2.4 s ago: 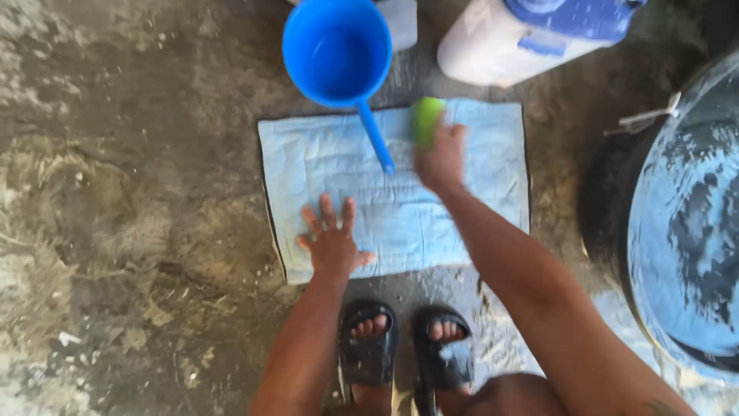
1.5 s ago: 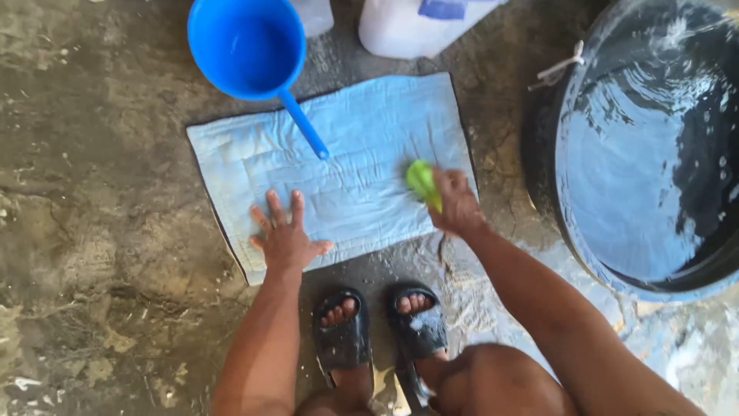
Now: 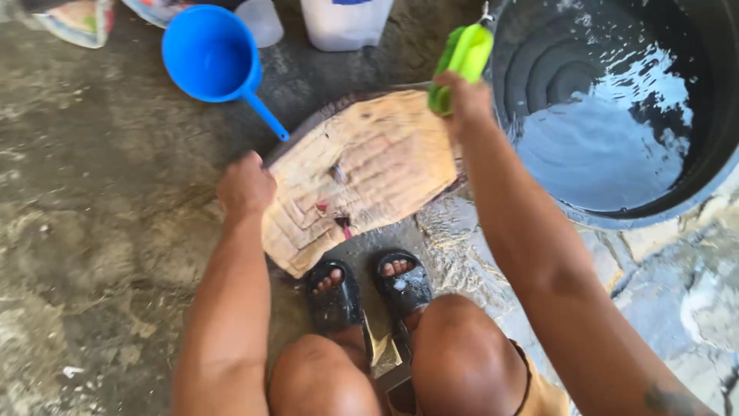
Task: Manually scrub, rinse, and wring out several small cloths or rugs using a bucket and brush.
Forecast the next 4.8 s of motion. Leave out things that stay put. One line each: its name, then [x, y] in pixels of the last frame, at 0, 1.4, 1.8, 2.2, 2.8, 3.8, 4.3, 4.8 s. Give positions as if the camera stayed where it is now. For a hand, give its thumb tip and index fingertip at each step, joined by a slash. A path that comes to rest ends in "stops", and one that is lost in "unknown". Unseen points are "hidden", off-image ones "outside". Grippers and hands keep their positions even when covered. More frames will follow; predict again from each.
light blue and beige quilted mat: [360, 171] [355, 183] [364, 182] [362, 184] [364, 190] [362, 172] [365, 190] [361, 183]
green scrub brush: [462, 67] [372, 146] [416, 115] [436, 116] [359, 158] [332, 190] [324, 144] [277, 226]
left hand: [265, 167]/[258, 164] [323, 244]/[292, 205] [329, 260]/[300, 209] [329, 259]/[303, 207] [327, 258]/[299, 206] [327, 260]/[302, 218] [327, 263]/[303, 223] [322, 267]/[307, 229]
right hand: [442, 81]/[454, 69] [377, 158]/[375, 138] [393, 144]/[401, 105] [432, 138]/[425, 114] [387, 157]/[385, 128] [366, 185]/[362, 169] [338, 168]/[333, 140] [308, 218]/[287, 192]

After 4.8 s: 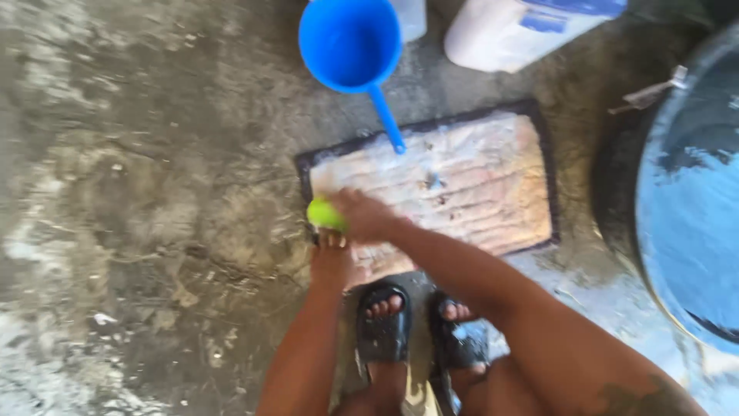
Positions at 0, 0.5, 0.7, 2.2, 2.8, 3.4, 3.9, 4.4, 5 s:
light blue and beige quilted mat: [430, 194] [427, 188] [426, 207] [455, 214] [449, 201] [450, 202] [446, 196] [439, 181] [440, 214]
green scrub brush: [327, 215] [408, 199] [351, 281] [499, 236] [543, 161] [409, 185] [343, 230] [311, 163] [451, 170]
left hand: [363, 271]/[357, 227] [345, 263]/[341, 219] [345, 237]/[335, 216] [385, 270]/[370, 214] [382, 272]/[368, 215] [364, 276]/[354, 223] [340, 258]/[311, 238] [345, 258]/[328, 232] [372, 271]/[369, 219]
right hand: [362, 215]/[347, 181] [413, 224]/[403, 198] [381, 276]/[356, 248] [499, 246]/[522, 229] [493, 183]/[496, 167] [417, 208]/[422, 180] [369, 230]/[333, 213] [349, 177]/[336, 142] [454, 178]/[469, 165]

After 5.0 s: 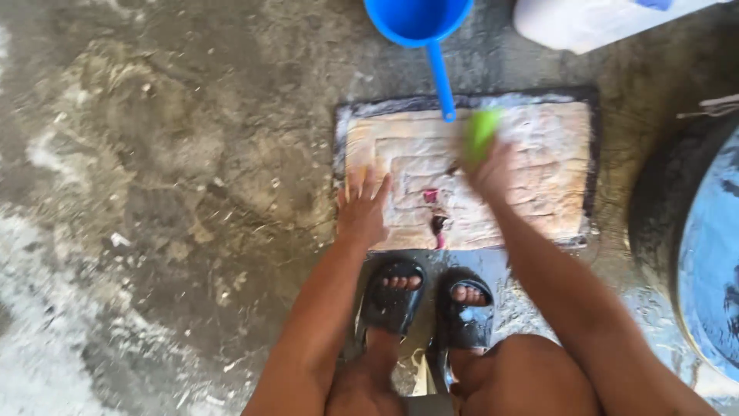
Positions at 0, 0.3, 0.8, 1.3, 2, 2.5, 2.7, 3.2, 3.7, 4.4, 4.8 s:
light blue and beige quilted mat: [464, 176] [463, 173] [480, 180] [480, 180] [480, 180] [480, 180] [480, 180] [480, 180] [480, 180] [440, 178] [477, 181]
green scrub brush: [480, 136] [501, 125] [506, 89] stops
blue plastic water dipper: [418, 12] [418, 12] outside outside outside outside outside outside [605, 91] [491, 139] [504, 127]
left hand: [382, 229]/[387, 175] [370, 210]/[386, 178] [386, 201]/[395, 173] [576, 206]/[550, 177] [701, 278]/[702, 261] [693, 249]/[690, 240] [700, 221]/[694, 209] [666, 99]/[641, 104] [528, 93]/[543, 3] [391, 176]/[334, 163] [416, 146]/[390, 148]
right hand: [481, 148]/[498, 137] [495, 152]/[506, 114] [435, 77]/[449, 79] [641, 179]/[617, 187] [719, 291]/[729, 293] [717, 276]/[696, 275] outside outside [628, 121]/[585, 130] [511, 179]/[522, 180] [528, 179]/[535, 173]

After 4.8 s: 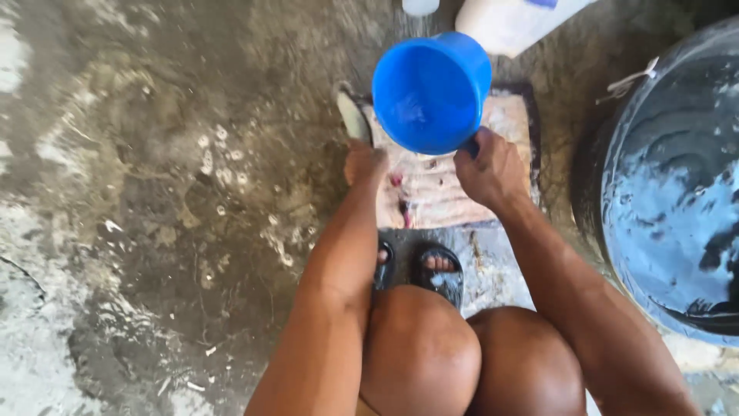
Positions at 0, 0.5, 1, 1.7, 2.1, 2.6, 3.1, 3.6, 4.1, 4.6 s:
light blue and beige quilted mat: [436, 173] [482, 116] [488, 146] [556, 117] [561, 141] [581, 146] [607, 129] [564, 172] [494, 190] [519, 215]
blue plastic water dipper: [430, 92] outside hidden outside outside [717, 208] outside hidden outside [565, 188]
left hand: [377, 145]/[354, 150] outside/[457, 12] [497, 39]/[474, 27] [667, 38]/outside [688, 156]/[663, 109] [674, 168]/[653, 134] [709, 110]/[686, 86] [613, 81]/[579, 39] [538, 76]/[515, 59] [628, 75]/[590, 46]
right hand: [463, 144]/[471, 141] [641, 71]/[641, 44] [648, 126]/[701, 65] outside [691, 224]/[720, 201] [641, 237]/[640, 238] outside outside [710, 170]/[703, 164] [522, 204]/[524, 200]

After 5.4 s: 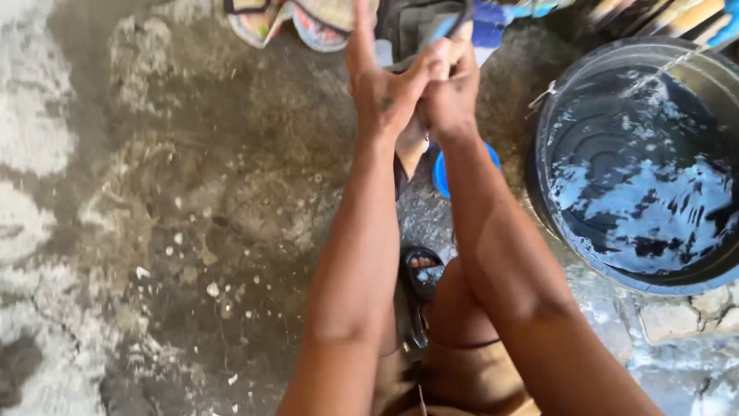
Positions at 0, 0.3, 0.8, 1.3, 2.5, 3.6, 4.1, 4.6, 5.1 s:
light blue and beige quilted mat: [421, 69] [413, 88] [392, 101] [407, 75] [389, 85] [371, 78] [372, 99] [381, 92] [370, 87]
left hand: [438, 51]/[360, 1] [430, 83]/[405, 47] [392, 57]/[379, 57] [425, 125]/[365, 51] [419, 96]/[375, 47] [388, 74]/[363, 49] [374, 75]/[359, 64] [389, 120]/[379, 94] [390, 91]/[378, 66]
right hand: [423, 64]/[429, 59] [409, 92]/[410, 76] [376, 154]/[406, 50] [393, 90]/[399, 37] [378, 100]/[382, 56] [396, 80]/[345, 83] [380, 78]/[363, 69] [406, 77]/[395, 72] [394, 74]/[371, 37]

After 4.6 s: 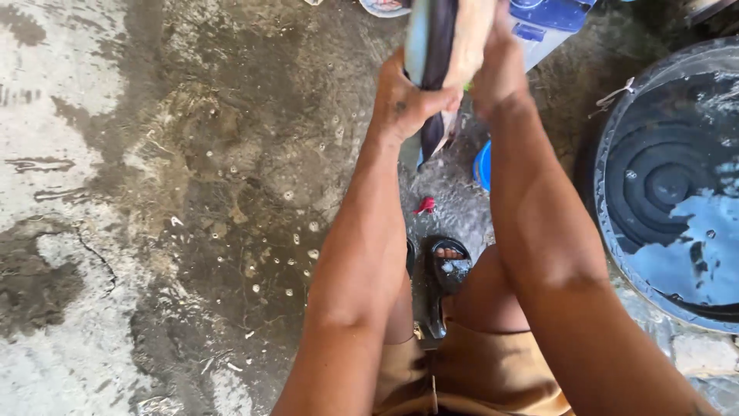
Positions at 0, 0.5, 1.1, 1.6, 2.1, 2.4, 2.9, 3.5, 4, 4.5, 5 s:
light blue and beige quilted mat: [445, 58] [440, 49] [460, 54] [493, 58] [446, 55] [459, 59] [462, 55] [423, 42] [461, 56] [460, 59] [438, 55]
left hand: [454, 90]/[447, 59] [459, 57]/[449, 27] [506, 75]/outside [509, 86]/[469, 12] [490, 97]/[480, 56] [482, 102]/[473, 69] [482, 99]/[463, 62] [471, 52]/[435, 19] [464, 109]/[403, 16] [482, 93]/[429, 9] [449, 99]/[439, 53]
right hand: [473, 45]/[460, 38] [474, 37]/outside outside [465, 40]/outside [396, 98]/[439, 18] [438, 49]/[458, 41] [438, 61]/[465, 39] [399, 117]/[399, 82] [435, 51]/[464, 15] [447, 40]/[461, 2] [419, 88]/[432, 34]

